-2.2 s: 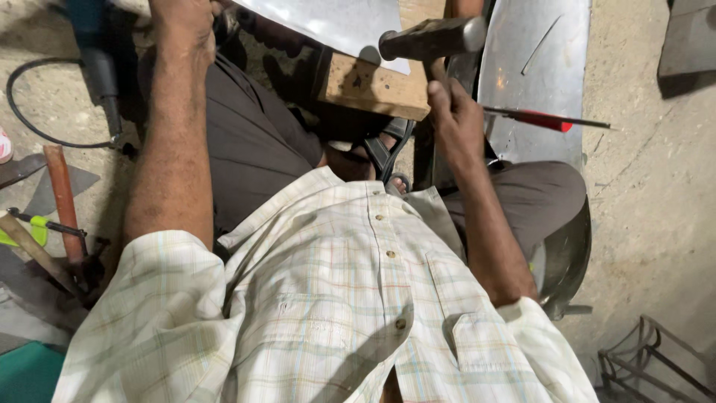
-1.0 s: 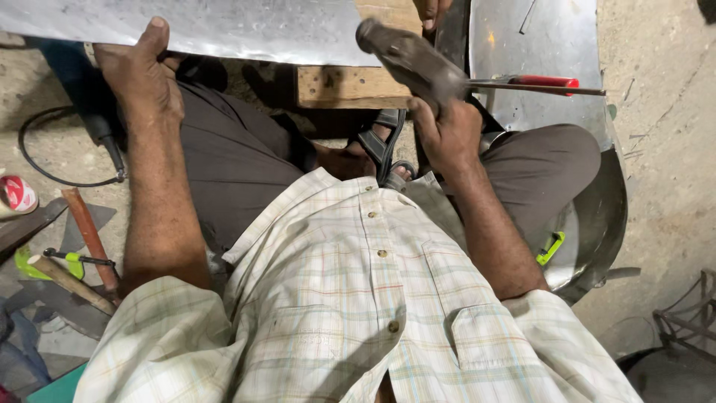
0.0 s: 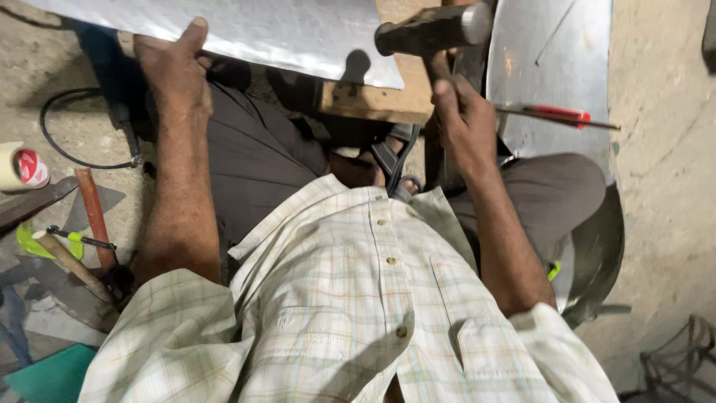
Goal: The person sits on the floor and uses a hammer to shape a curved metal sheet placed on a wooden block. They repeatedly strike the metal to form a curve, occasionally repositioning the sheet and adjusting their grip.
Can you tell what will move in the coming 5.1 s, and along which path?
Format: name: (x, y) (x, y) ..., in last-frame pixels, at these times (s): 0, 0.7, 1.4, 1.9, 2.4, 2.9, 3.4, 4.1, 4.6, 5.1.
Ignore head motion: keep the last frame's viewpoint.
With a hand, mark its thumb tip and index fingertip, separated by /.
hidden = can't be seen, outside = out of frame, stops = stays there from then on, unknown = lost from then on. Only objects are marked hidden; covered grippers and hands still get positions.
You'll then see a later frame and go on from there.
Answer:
steel hammer with wooden handle: (433, 31) (492, 85) (415, 79) (534, 100) (524, 71) (507, 102) (469, 101) (451, 50) (481, 69) (505, 88)
curved hammered metal sheet: (241, 28) (271, 43) (235, 35) (252, 37) (237, 46) (218, 27) (220, 25) (227, 27) (219, 27) (214, 36)
left hand: (196, 24)/(162, 1) (210, 31)/(177, 18) (199, 29)/(180, 8) outside/(173, 9) (154, 26)/(179, 52) (182, 20)/(190, 27) (184, 16)/(192, 70) (186, 13)/(191, 61) (174, 10)/(186, 41) (168, 7)/(165, 20)
right hand: (441, 85)/(446, 93) (451, 115)/(452, 105) (415, 125)/(432, 123) (502, 151)/(473, 132) (486, 126)/(460, 118) (474, 123)/(454, 111) (453, 121)/(435, 117) (454, 98)/(444, 116) (468, 102)/(452, 113) (471, 123)/(449, 111)

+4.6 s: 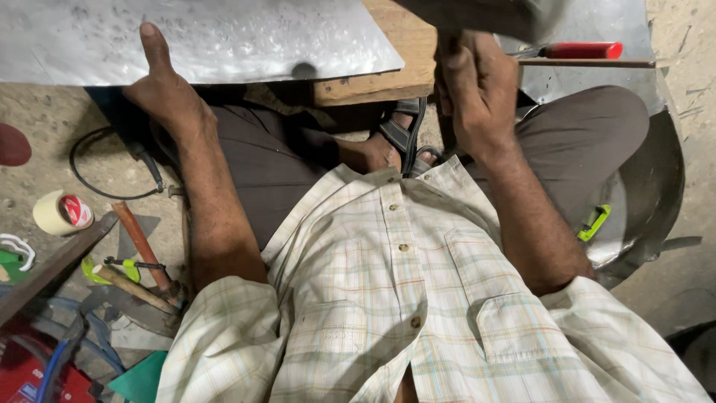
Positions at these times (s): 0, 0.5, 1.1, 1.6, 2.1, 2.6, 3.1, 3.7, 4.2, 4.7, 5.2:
steel hammer with wooden handle: (470, 13) (500, 29) (406, 44) (390, 29) (399, 25) (398, 18) (398, 26) outside outside outside outside
curved hammered metal sheet: (196, 38) (196, 48) (208, 52) (213, 54) (233, 93) (271, 120) (277, 126) (288, 106) (291, 106) (299, 106) (306, 99)
left hand: (148, 33)/(169, 60) (143, 31)/(147, 44) (148, 34)/(170, 48) (176, 43)/(200, 82) outside/(36, 141) (199, 154)/(181, 166) (209, 173)/(194, 179) (229, 163)/(212, 171) (231, 169)/(213, 171) (244, 164)/(226, 172) (248, 160)/(227, 166)
right hand: (460, 56)/(447, 71) (468, 79)/(444, 69) (424, 73)/(428, 62) (401, 77)/(421, 72) (406, 73)/(427, 66) (405, 56)/(412, 56) (410, 63)/(409, 49) (420, 27)/(419, 39) (413, 19)/(417, 28) (449, 23)/outside (448, 21)/(437, 17)

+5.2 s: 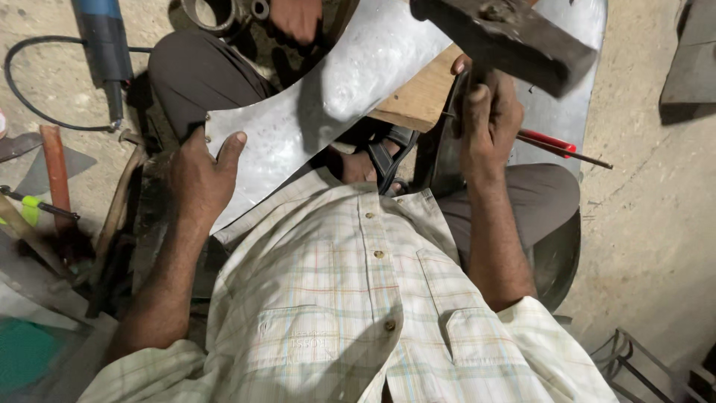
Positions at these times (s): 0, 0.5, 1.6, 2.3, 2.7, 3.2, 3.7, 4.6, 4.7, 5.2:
steel hammer with wooden handle: (503, 36) (503, 74) (417, 52) (525, 90) (507, 67) (543, 88) (501, 108) (487, 120) (442, 108) (407, 75)
curved hammered metal sheet: (319, 103) (332, 95) (327, 89) (332, 86) (331, 85) (335, 73) (345, 73) (332, 89) (330, 88) (324, 90)
left hand: (244, 138)/(214, 135) (256, 128)/(233, 126) (264, 129)/(234, 125) (274, 120)/(244, 123) (280, 116)/(258, 121) (272, 116)/(240, 113) (284, 109)/(255, 107) (269, 120)/(236, 114) (271, 116)/(238, 110) (261, 116)/(233, 114)
right hand: (475, 92)/(461, 85) (475, 111)/(461, 102) (421, 90)/(426, 100) (482, 126)/(462, 121) (475, 120)/(463, 118) (493, 128)/(476, 117) (461, 130)/(457, 124) (462, 142)/(452, 133) (433, 127)/(435, 120) (422, 109)/(424, 116)

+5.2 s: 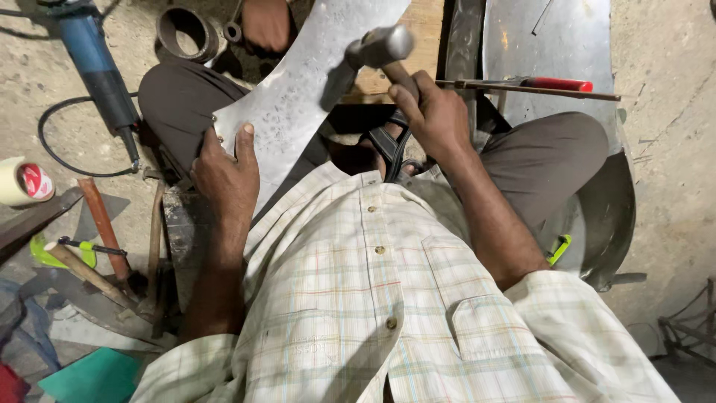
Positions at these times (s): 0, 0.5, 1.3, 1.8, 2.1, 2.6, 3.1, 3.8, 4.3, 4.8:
steel hammer with wooden handle: (380, 50) (394, 26) (408, 34) (393, 34) (490, 31) (453, 29) (428, 29) outside (467, 26) (517, 27)
curved hammered metal sheet: (304, 87) (301, 86) (293, 74) (284, 67) (282, 76) (286, 78) (280, 83) (268, 87) (263, 100) (257, 103)
left hand: (248, 128)/(225, 132) (243, 128)/(214, 127) (231, 104)/(200, 102) (213, 105)/(177, 106) (217, 116)/(188, 123) (220, 128)/(199, 133) (214, 130)/(195, 133) (205, 134)/(174, 136) (189, 146)/(160, 153) (180, 153)/(146, 154)
right hand: (402, 82)/(410, 89) (407, 67)/(418, 76) (417, 60)/(417, 60) (410, 66)/(417, 69) (461, 80)/(446, 81) (433, 69)/(419, 68) (416, 61)/(415, 57) (458, 61)/(438, 73) (457, 78)/(443, 85) (477, 82)/(456, 88)

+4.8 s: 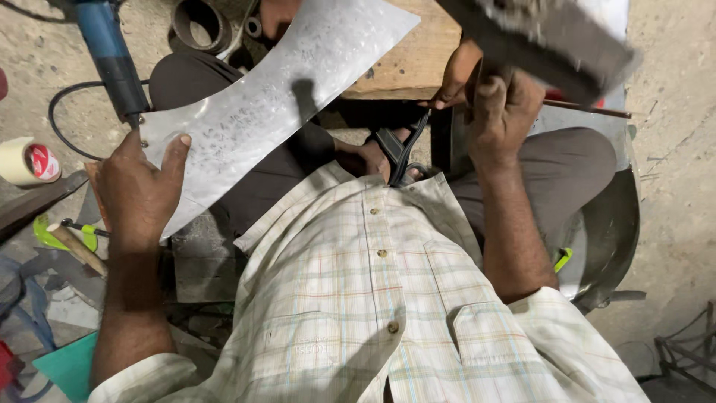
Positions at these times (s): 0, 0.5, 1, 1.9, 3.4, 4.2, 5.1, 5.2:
steel hammer with wooden handle: (535, 39) (490, 42) (405, 81) (516, 37) (421, 11) (499, 31) (484, 48) (404, 27)
curved hammered metal sheet: (268, 98) (261, 93) (230, 56) (267, 61) (283, 75) (301, 63) (281, 60) (283, 60)
left hand: (189, 143)/(156, 142) (167, 130)/(132, 132) (121, 57)/(72, 40) (162, 60)/(110, 51) (190, 86)/(131, 83) (217, 81)/(159, 73) (200, 85)/(158, 89) (206, 78)/(162, 88)
right hand: (490, 92)/(468, 96) (482, 84)/(462, 99) (409, 116)/(416, 107) (479, 103)/(452, 94) (428, 49)/(432, 48) (468, 76)/(452, 81) (466, 82)/(445, 83) (411, 63)/(425, 74)

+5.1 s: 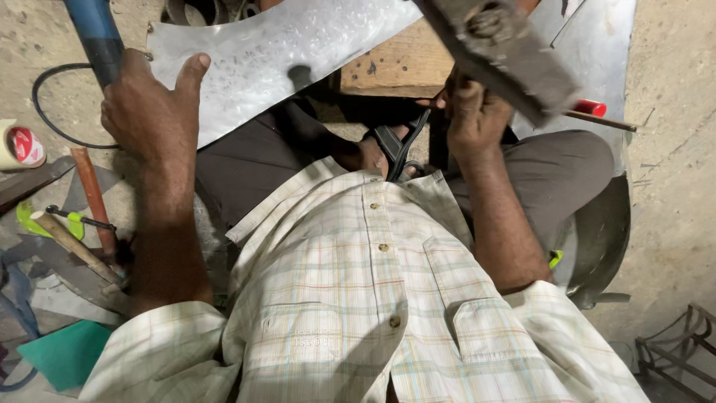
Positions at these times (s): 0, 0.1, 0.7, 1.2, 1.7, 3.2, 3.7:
steel hammer with wooden handle: (494, 45) (413, 19) outside outside (518, 19) (476, 33) (459, 27)
curved hammered metal sheet: (285, 47) (287, 47) (298, 36) (307, 34) (311, 40) (347, 16) (345, 15)
left hand: (201, 69)/(157, 72) (207, 63)/(161, 71) (212, 62)/(161, 60) (230, 57)/(183, 60) (238, 53)/(193, 56) (269, 38)/(228, 36) (268, 43)/(249, 52)
right hand: (475, 79)/(453, 78) (419, 57)/(431, 69) (469, 37)/(456, 57) (475, 60)/(455, 66) (478, 59)/(468, 69) (466, 78)/(452, 78) (446, 60)/(445, 45)

